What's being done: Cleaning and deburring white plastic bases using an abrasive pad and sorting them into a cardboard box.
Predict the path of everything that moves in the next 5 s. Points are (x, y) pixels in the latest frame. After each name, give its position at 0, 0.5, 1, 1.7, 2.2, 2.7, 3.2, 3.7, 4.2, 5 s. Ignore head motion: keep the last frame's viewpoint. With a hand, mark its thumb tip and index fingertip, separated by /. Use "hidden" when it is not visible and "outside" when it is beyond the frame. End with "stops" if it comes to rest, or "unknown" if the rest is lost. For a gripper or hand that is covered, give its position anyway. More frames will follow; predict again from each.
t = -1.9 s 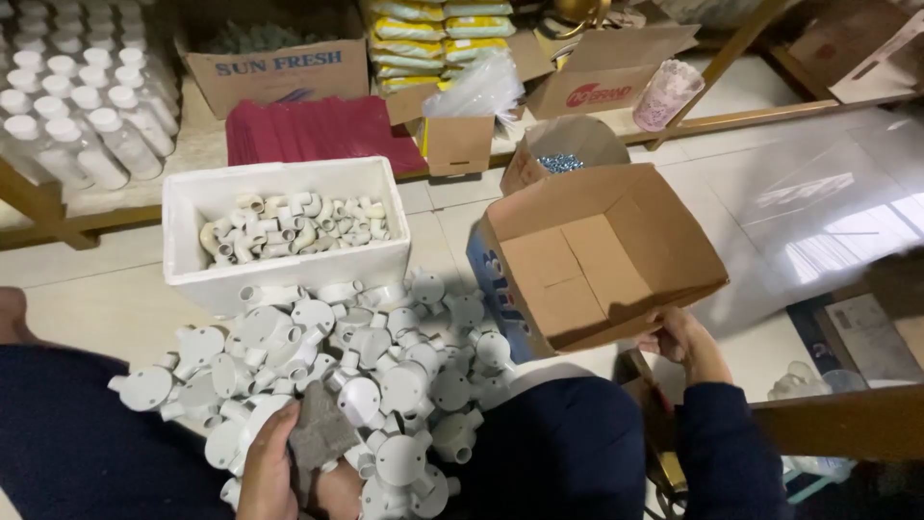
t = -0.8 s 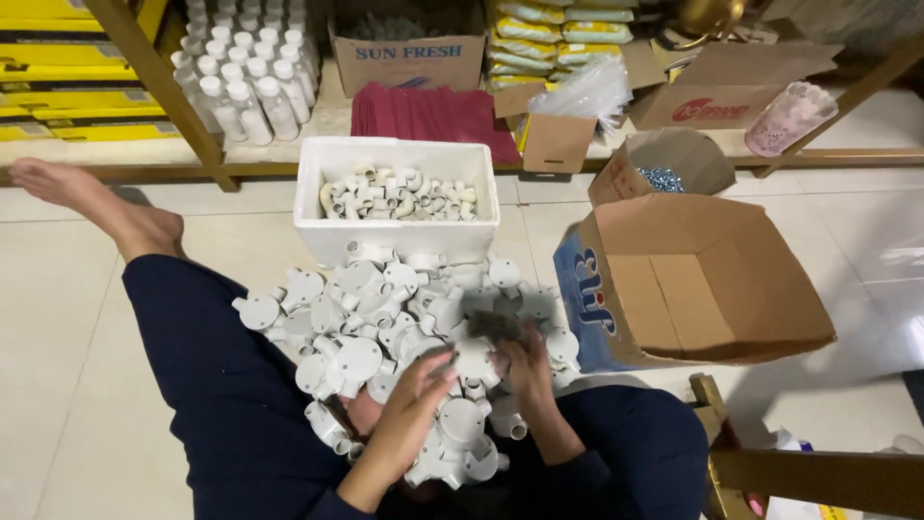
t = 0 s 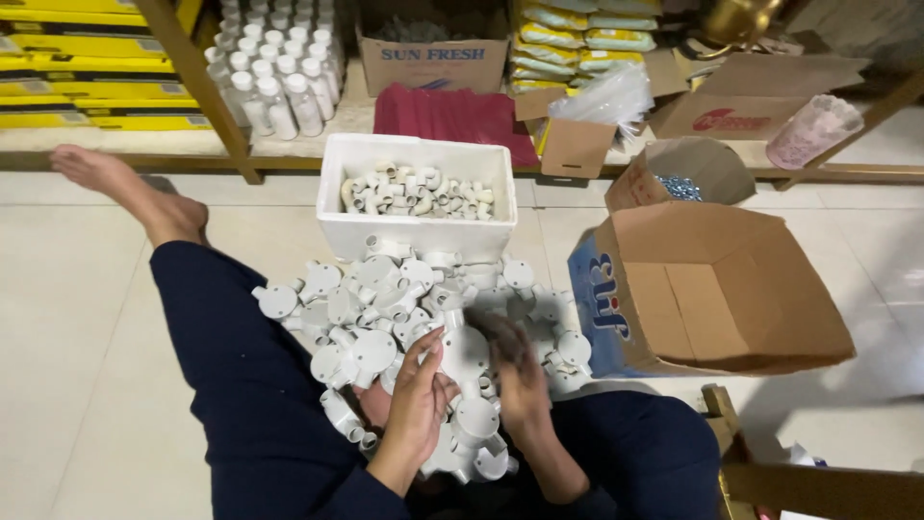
grey abrasive pad: (494, 329) (478, 324) (487, 361) (511, 358) (616, 352) (580, 353) (477, 342) (496, 351) (509, 364) (518, 340)
white round plastic base: (461, 351) (462, 361) (463, 350) (469, 382) (624, 291) (664, 306) stops
white round plastic base: hidden hidden hidden hidden (483, 406) (488, 388) (459, 350) (461, 348) (475, 330) (489, 336)
left hand: (440, 345)/(443, 330) (434, 360)/(438, 339) (438, 337)/(470, 328) (431, 326)/(480, 357) (489, 416)/(491, 394) (498, 402)/(490, 362) (449, 341)/(462, 332) (422, 331)/(456, 313) (447, 323)/(461, 320) (507, 340)/(516, 338)
right hand: (495, 346)/(488, 318) (495, 348)/(488, 320) (479, 384)/(487, 344) (509, 354)/(490, 335) (631, 319)/(625, 315) (615, 327)/(588, 312) (484, 352)/(469, 310) (489, 377)/(491, 325) (491, 369)/(489, 346) (510, 343)/(499, 313)

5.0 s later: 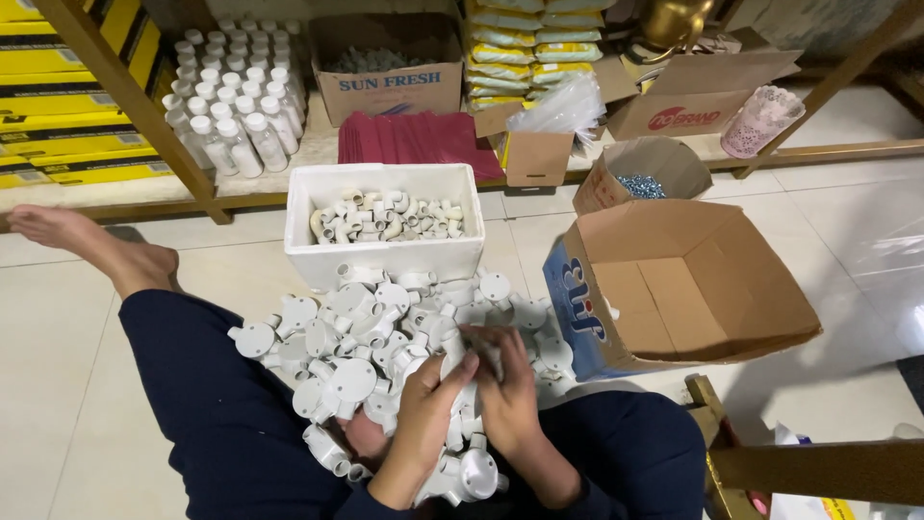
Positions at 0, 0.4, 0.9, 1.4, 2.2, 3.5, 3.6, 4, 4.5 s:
grey abrasive pad: (485, 354) (492, 350) (434, 395) (518, 356) (561, 342) (499, 371) (482, 390) (487, 384) (511, 353)
white round plastic base: (452, 354) (447, 357) (425, 346) (460, 363) (686, 280) stops
white round plastic base: (478, 471) (478, 471) (478, 471) (478, 471) (482, 396) (458, 332) (448, 335) (450, 354) (450, 357)
left hand: (473, 355)/(484, 352) (427, 347)/(422, 362) (404, 357)/(432, 336) (407, 337)/(442, 329) (473, 401)/(474, 371) (419, 340)/(463, 342) (419, 347)/(440, 387) (407, 340)/(455, 322) (393, 350)/(461, 336)
right hand: (477, 357)/(465, 329) (478, 361)/(467, 329) (425, 418)/(415, 378) (500, 352)/(500, 337) (578, 319)/(569, 300) (475, 368)/(495, 347) (454, 384)/(467, 369) (454, 389)/(470, 354) (513, 335)/(487, 331)

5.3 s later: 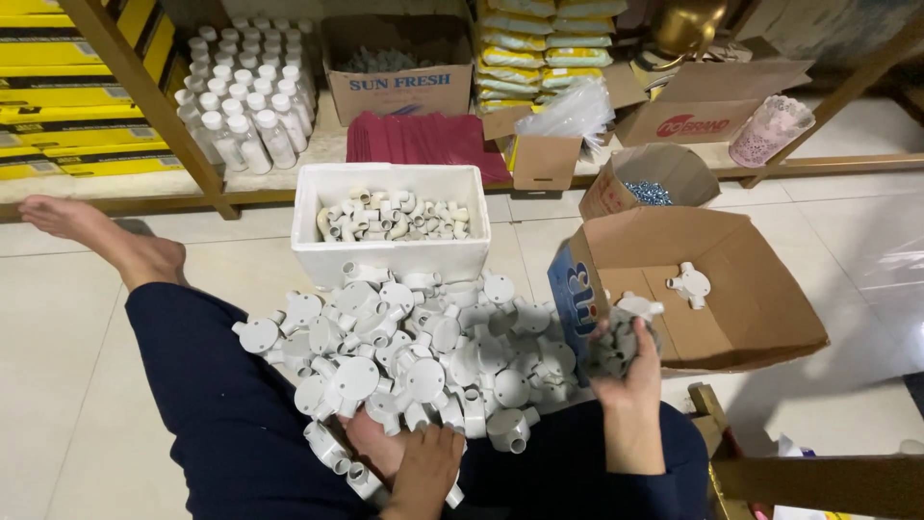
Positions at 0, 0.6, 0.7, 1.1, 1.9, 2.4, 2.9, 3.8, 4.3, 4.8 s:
grey abrasive pad: (614, 350) (499, 350) (453, 379) (458, 368) (496, 365) (491, 373) (503, 348) (497, 357) (690, 320) (585, 329)
white round plastic base: (635, 311) (657, 315) stops
white round plastic base: (448, 484) (456, 369) (444, 357) (436, 378) (450, 343) (439, 348) (447, 375) (455, 368) (660, 299) (641, 284)
left hand: (446, 453)/(452, 437) (442, 359)/(441, 345) (434, 346)/(471, 337) (431, 347)/(457, 321) (435, 346)/(476, 337) (437, 354)/(421, 346) (419, 364)/(447, 348) (437, 376)/(453, 382) (446, 462)/(454, 456) (69, 159)/(29, 211)
right hand: (638, 321)/(625, 313) (502, 366)/(503, 330) (439, 399)/(438, 341) (448, 380)/(440, 332) (472, 381)/(472, 370) (503, 366)/(506, 334) (534, 312)/(519, 295) (480, 356)/(460, 339) (662, 304)/(675, 303) (576, 322)/(590, 309)

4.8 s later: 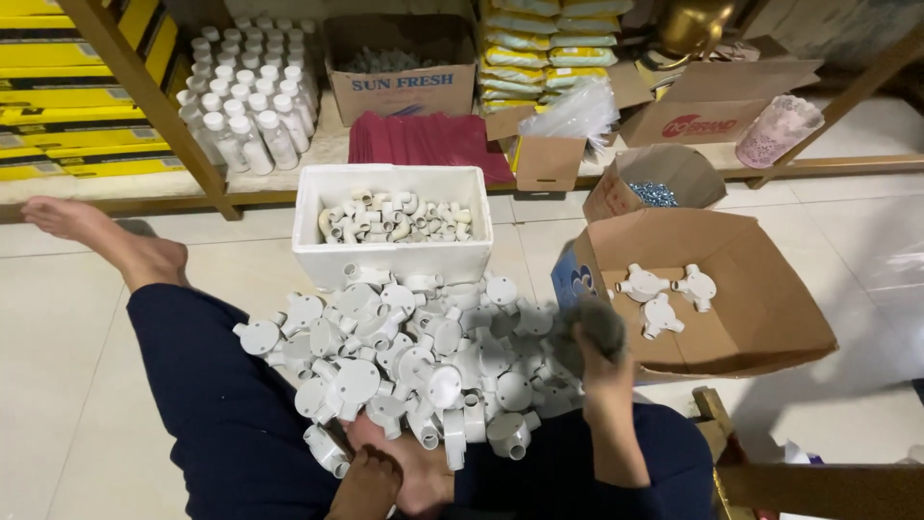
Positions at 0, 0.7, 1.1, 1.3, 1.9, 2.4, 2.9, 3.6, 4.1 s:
grey abrasive pad: (589, 332) (527, 330) (442, 327) (471, 319) (500, 334) (476, 343) (501, 347) (536, 343) (643, 327)
white round plastic base: hidden (388, 460) (412, 332) (440, 343) (459, 351) (452, 309) (456, 328) (481, 327) (623, 317)
left hand: (71, 159)/(33, 211) (237, 202)/(214, 216) (419, 318)/(415, 304) (438, 328)/(432, 314) (438, 323)/(456, 313) (443, 311)/(471, 319) (428, 318)/(457, 298) (447, 331)/(456, 312) (515, 447)/(525, 434)
right hand: (580, 326)/(594, 312) (531, 317)/(517, 307) (446, 359)/(454, 316) (465, 327)/(452, 296) (497, 333)/(491, 323) (473, 366)/(469, 336) (502, 364)/(505, 323) (514, 344)/(520, 314) (634, 337)/(654, 323)

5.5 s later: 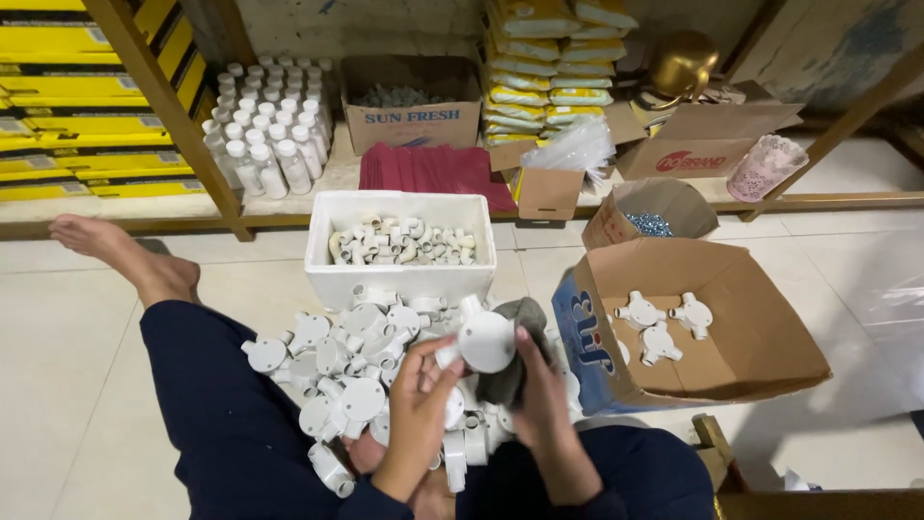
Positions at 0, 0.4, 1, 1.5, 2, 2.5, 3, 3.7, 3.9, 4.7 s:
grey abrasive pad: (517, 351) (458, 378) (499, 328) (492, 370) (624, 367) (584, 364) (519, 349) (472, 355) (492, 362) (449, 361)
white round plastic base: (485, 341) (459, 340) (466, 374) (441, 348) (648, 330) (624, 304) stops
white round plastic base: hidden hidden hidden hidden (445, 400) (447, 385) (469, 356) (442, 369) (463, 358) (438, 375)
left hand: (457, 364)/(453, 339) (425, 328)/(466, 322) (438, 356)/(463, 335) (399, 339)/(433, 330) (445, 419)/(425, 379) (458, 407)/(438, 361) (438, 354)/(476, 342) (439, 360)/(464, 336) (432, 359)/(455, 343) (440, 347)/(470, 340)
right hand: (488, 361)/(514, 322) (460, 410)/(454, 383) (498, 348)/(495, 313) (483, 376)/(481, 359) (650, 340)/(635, 330) (602, 338)/(598, 335) (536, 353)/(522, 326) (453, 397)/(455, 347) (486, 380)/(499, 334) (454, 405)/(446, 347)

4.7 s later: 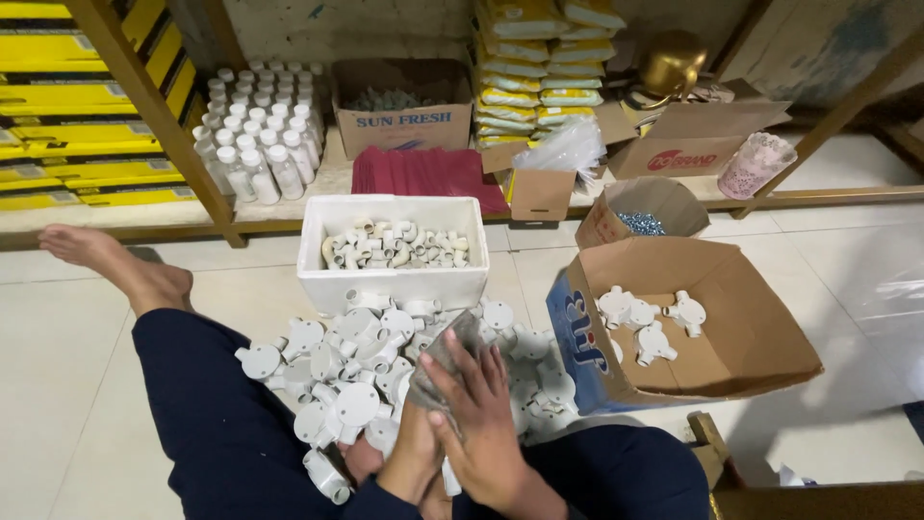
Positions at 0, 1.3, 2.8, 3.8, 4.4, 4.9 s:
grey abrasive pad: (440, 364) (594, 371) (471, 333) (493, 370) (478, 361) (601, 357)
white round plastic base: (430, 378) (623, 326) (625, 340) (625, 340) (625, 340) hidden
white round plastic base: (450, 474) (447, 445) (446, 327) (441, 356) (442, 369) (579, 327)
left hand: (432, 350)/(463, 342) (462, 473)/(453, 425) (441, 371)/(431, 352) (413, 348)/(435, 328) (413, 350)/(438, 325) (431, 388)/(432, 394)
right hand: (445, 408)/(437, 350) (628, 345)/(621, 342) (466, 380)/(457, 346) (485, 406)/(476, 371) (476, 369)/(468, 338) (603, 336)/(592, 348)

